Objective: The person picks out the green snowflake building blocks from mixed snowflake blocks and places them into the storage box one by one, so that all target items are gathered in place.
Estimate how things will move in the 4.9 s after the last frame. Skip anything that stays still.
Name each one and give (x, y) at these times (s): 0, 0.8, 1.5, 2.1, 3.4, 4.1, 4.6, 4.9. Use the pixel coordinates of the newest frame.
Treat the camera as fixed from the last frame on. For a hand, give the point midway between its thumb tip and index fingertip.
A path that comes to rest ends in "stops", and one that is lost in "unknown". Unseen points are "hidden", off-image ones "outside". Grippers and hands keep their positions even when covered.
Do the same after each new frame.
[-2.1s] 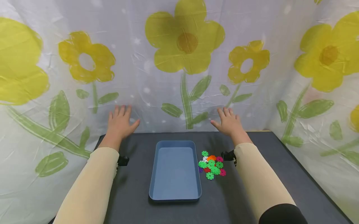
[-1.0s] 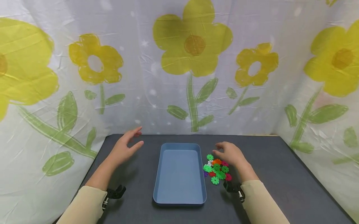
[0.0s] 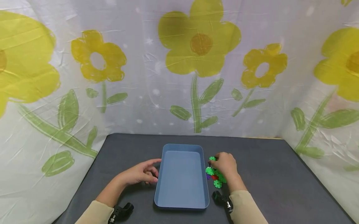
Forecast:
green snowflake block: (212, 160) (212, 160) (212, 161) (210, 159) (191, 161) (172, 179) (164, 192) (163, 196)
right hand: (207, 160) (207, 160) (206, 161) (205, 159) (185, 163) (166, 179) (158, 192) (158, 196)

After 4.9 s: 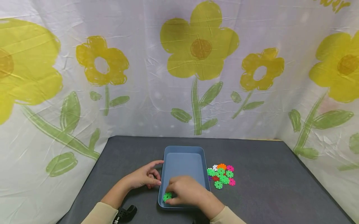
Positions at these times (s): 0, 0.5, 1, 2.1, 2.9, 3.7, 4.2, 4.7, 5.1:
green snowflake block: (212, 172) (212, 172) (212, 172) (212, 172) (212, 172) (212, 173) (212, 167) (206, 162) (194, 165)
right hand: (162, 197) (161, 200) (162, 200) (194, 160) (206, 165) (208, 173) (208, 167) (203, 163) (191, 165)

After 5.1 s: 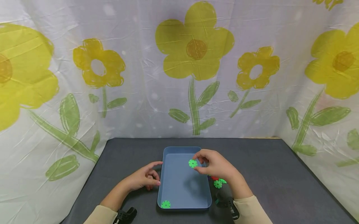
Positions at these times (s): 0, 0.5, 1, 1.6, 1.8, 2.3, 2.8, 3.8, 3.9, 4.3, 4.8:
green snowflake block: (192, 164) (178, 173) (168, 181) (166, 194) stops
right hand: (189, 164) (176, 172) (166, 181) (164, 193) (164, 192) (172, 174) (195, 154) (203, 171) stops

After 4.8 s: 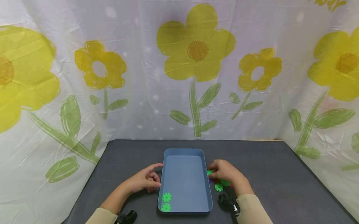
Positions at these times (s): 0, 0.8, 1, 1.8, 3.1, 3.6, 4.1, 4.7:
green snowflake block: (209, 173) (209, 159) (206, 156) (183, 159) (169, 186) stops
right hand: (203, 173) (204, 160) (201, 157) (179, 160) (165, 185) (167, 185) (171, 176) (188, 161)

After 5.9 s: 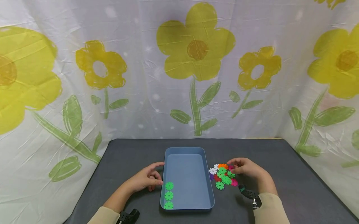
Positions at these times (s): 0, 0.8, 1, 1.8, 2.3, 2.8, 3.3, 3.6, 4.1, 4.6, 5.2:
green snowflake block: (222, 171) (222, 172) (222, 171) (222, 162) (215, 155) (201, 157) (186, 158) (178, 162) (170, 167) (170, 175) (169, 177)
right hand: (223, 166) (217, 170) (217, 170) (217, 163) (210, 156) (197, 158) (182, 159) (174, 162) (167, 167) (166, 174) (168, 174)

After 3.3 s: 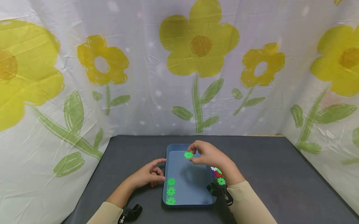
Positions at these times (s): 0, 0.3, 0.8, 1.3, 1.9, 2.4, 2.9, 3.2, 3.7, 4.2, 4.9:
green snowflake block: (188, 155) (181, 159) (173, 164) (172, 171) stops
right hand: (185, 156) (177, 159) (169, 164) (168, 170) (170, 171) (176, 162) (196, 158) (211, 157) (214, 169) (215, 169) (215, 164)

